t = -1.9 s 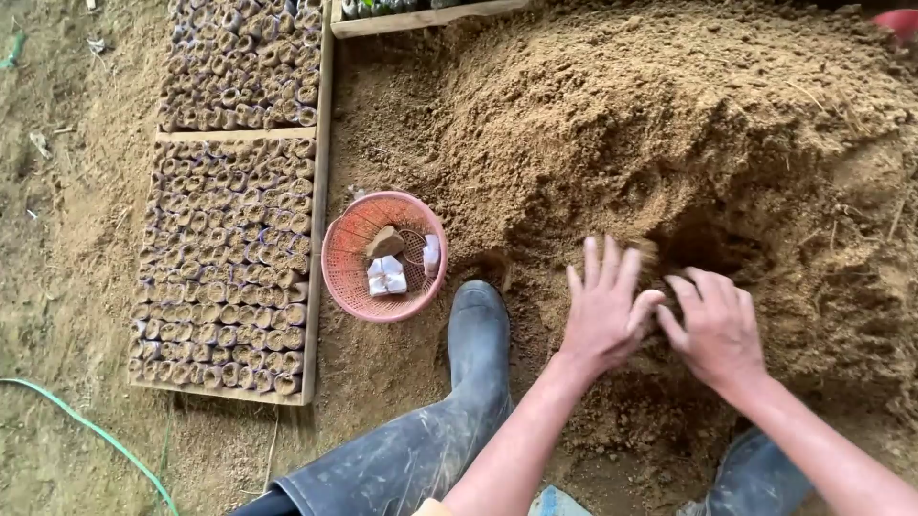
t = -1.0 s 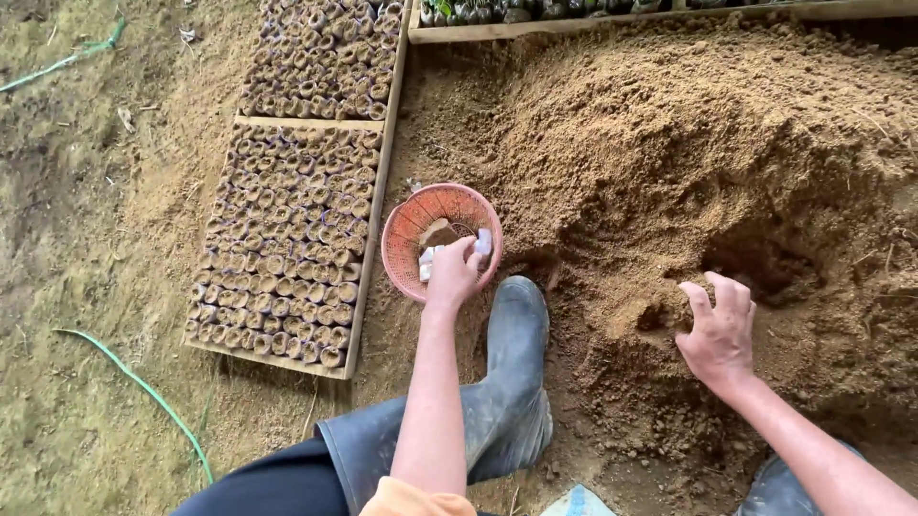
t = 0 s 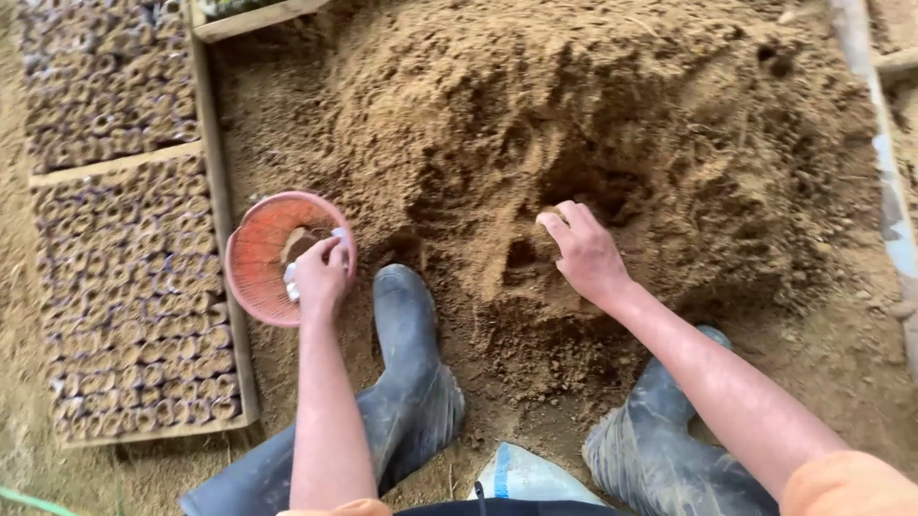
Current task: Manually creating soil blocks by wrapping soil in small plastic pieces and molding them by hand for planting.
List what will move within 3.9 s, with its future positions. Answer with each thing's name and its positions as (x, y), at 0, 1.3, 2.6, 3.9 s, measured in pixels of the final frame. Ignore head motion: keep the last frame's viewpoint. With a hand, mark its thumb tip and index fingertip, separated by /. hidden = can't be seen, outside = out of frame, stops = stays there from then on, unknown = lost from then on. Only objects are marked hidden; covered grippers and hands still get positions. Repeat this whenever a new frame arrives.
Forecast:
left hand: (347, 251)/(345, 243) (341, 254)/(344, 255) (339, 254)/(338, 251) (416, 207)/(401, 182)
right hand: (556, 234)/(540, 219) (554, 237)/(541, 214) (561, 230)/(545, 214) (563, 223)/(559, 192)

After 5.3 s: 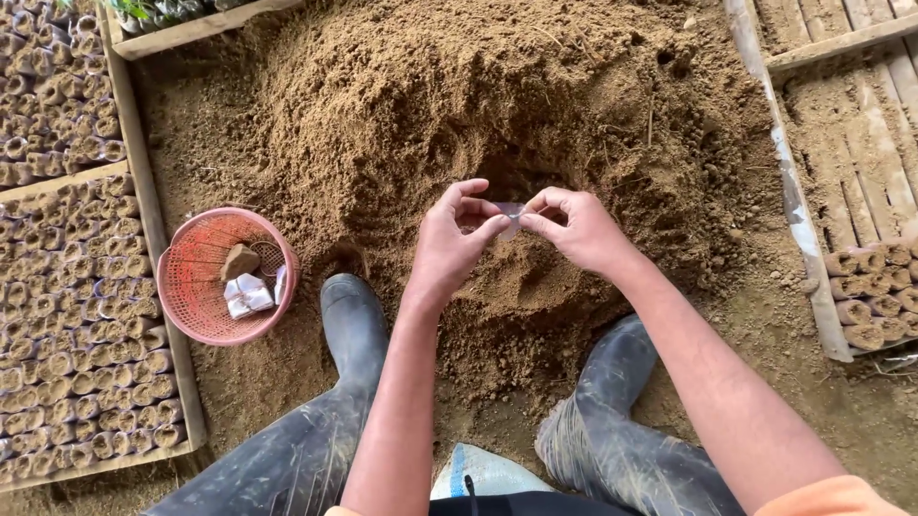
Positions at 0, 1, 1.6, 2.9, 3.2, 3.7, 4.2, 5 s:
small clear plastic sleeve: (511, 216) (500, 239) (494, 236) (504, 207) (498, 204) (493, 216) (494, 227) (498, 198)
left hand: (505, 226)/(486, 187) (500, 236)/(482, 199) (498, 216)/(481, 196) (440, 198)/(443, 177) (481, 211)/(467, 184) (487, 218)/(469, 184) (495, 219)/(476, 184) (486, 181)/(481, 127)
right hand: (526, 218)/(524, 223) (518, 228)/(514, 240) (499, 236)/(500, 229) (513, 200)/(511, 207) (513, 205)/(517, 201) (498, 213)/(494, 206) (490, 247)/(484, 211) (536, 215)/(519, 205)

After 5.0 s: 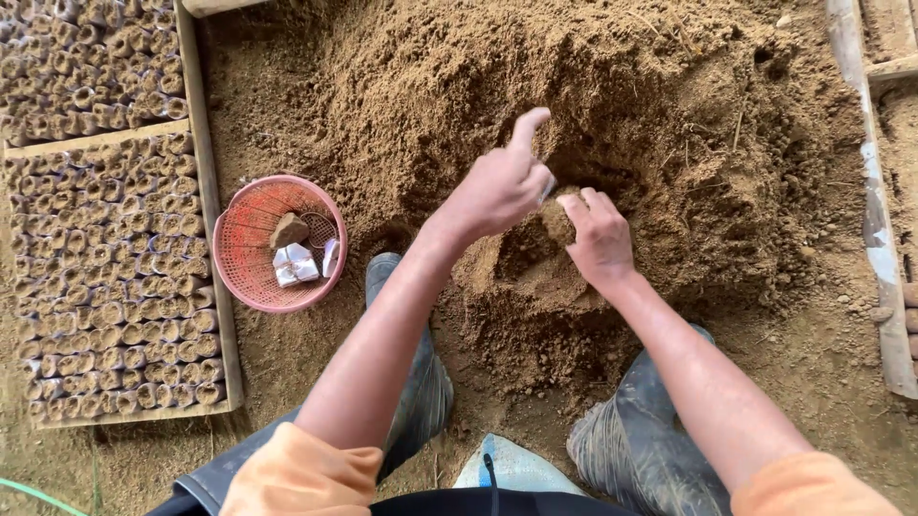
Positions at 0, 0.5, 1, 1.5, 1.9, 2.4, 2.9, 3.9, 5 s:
left hand: (539, 169)/(540, 112) (545, 249)/(541, 241) (545, 242)/(535, 244) (546, 230)/(534, 236) (496, 239)/(485, 244) (528, 255)/(519, 254) (559, 237)/(553, 232) (539, 244)/(536, 233) (537, 235)/(533, 241)
right hand: (579, 209)/(562, 197) (561, 227)/(549, 197) (564, 220)/(535, 192) (558, 270)/(562, 183) (565, 219)/(565, 195) (564, 218)/(558, 194) (568, 226)/(540, 185) (560, 238)/(536, 184) (558, 236)/(535, 197)

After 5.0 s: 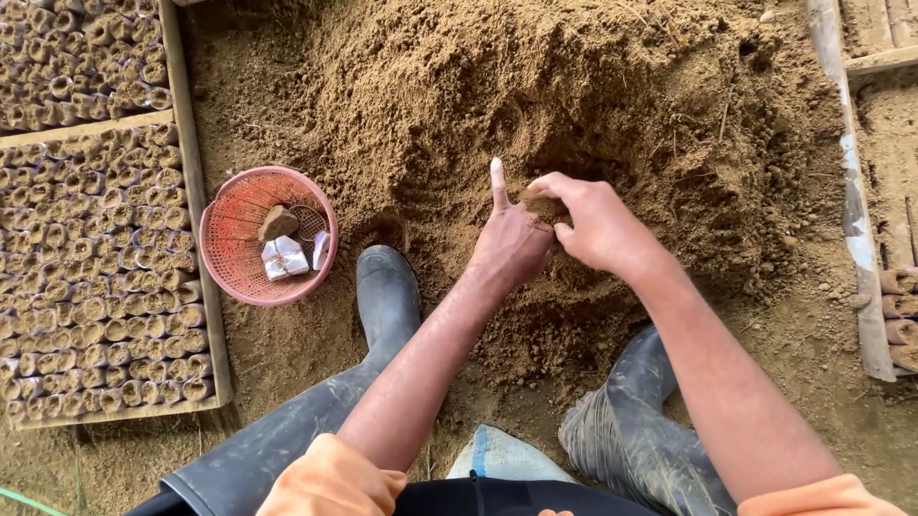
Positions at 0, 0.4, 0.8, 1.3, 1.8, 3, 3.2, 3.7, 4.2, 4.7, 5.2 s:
left hand: (534, 232)/(531, 238) (538, 229)/(535, 229) (525, 225)/(539, 219) (539, 232)/(539, 221) (538, 241)/(540, 228) (520, 250)/(516, 236) (522, 246)/(517, 232) (513, 244)/(506, 237) (517, 241)/(514, 229) (517, 247)/(512, 233) (507, 238)/(515, 222)
right hand: (557, 233)/(534, 194) (575, 221)/(555, 165) (573, 242)/(565, 204) (565, 216)/(547, 186) (571, 233)/(567, 204) (544, 224)/(523, 188) (546, 236)/(510, 202) (562, 242)/(549, 214) (548, 235)/(515, 198) (557, 243)/(546, 212) (546, 229)/(511, 180)

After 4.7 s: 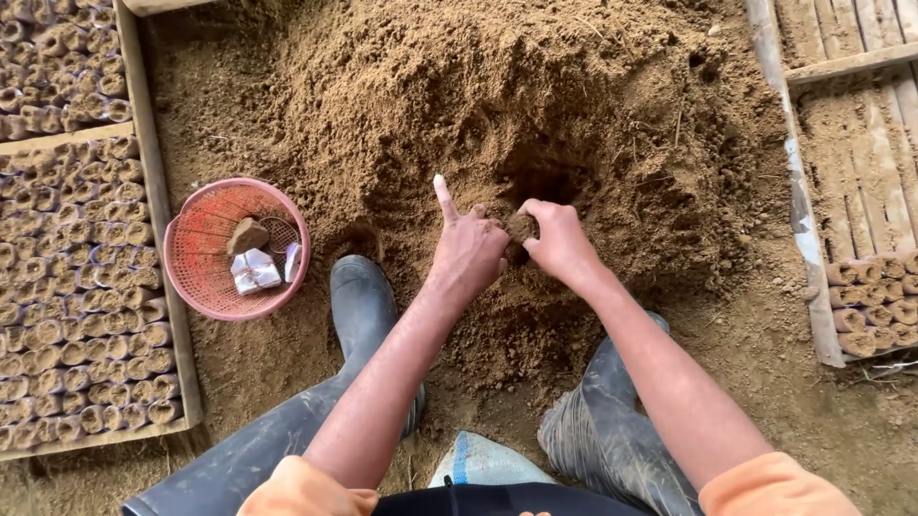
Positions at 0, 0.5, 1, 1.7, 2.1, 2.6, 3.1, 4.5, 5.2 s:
right hand: (529, 249)/(517, 220) (518, 235)/(483, 189) (527, 235)/(513, 213) (523, 242)/(513, 189) (520, 232)/(509, 205) (519, 225)/(499, 186) (524, 244)/(514, 216) (520, 240)/(510, 211) (520, 220)/(500, 201)

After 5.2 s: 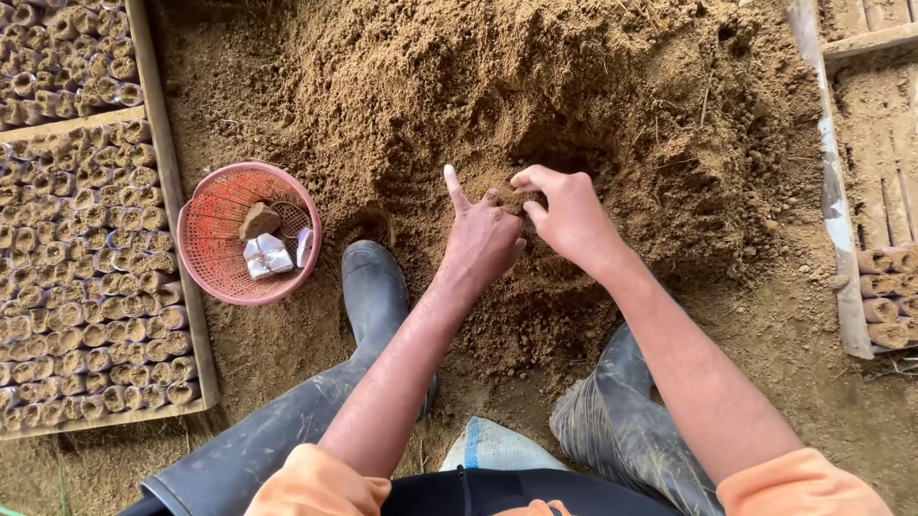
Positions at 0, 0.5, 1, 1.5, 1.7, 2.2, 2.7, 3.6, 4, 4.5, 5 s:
left hand: (510, 239)/(502, 232) (511, 236)/(506, 227) (511, 238)/(504, 227) (506, 237)/(505, 226) (504, 237)/(505, 226) (504, 232)/(502, 225) (504, 229)/(505, 225) (503, 222)/(508, 216) (502, 220)/(505, 222) (508, 228)/(515, 219) (505, 241)/(508, 230)
right hand: (534, 206)/(513, 186) (533, 210)/(527, 198) (529, 198)/(533, 206) (535, 237)/(529, 199) (539, 235)/(531, 209) (533, 219)/(502, 190) (536, 239)/(529, 190) (532, 210)/(509, 168) (537, 226)/(531, 199) (548, 211)/(525, 172) (544, 220)/(531, 203)

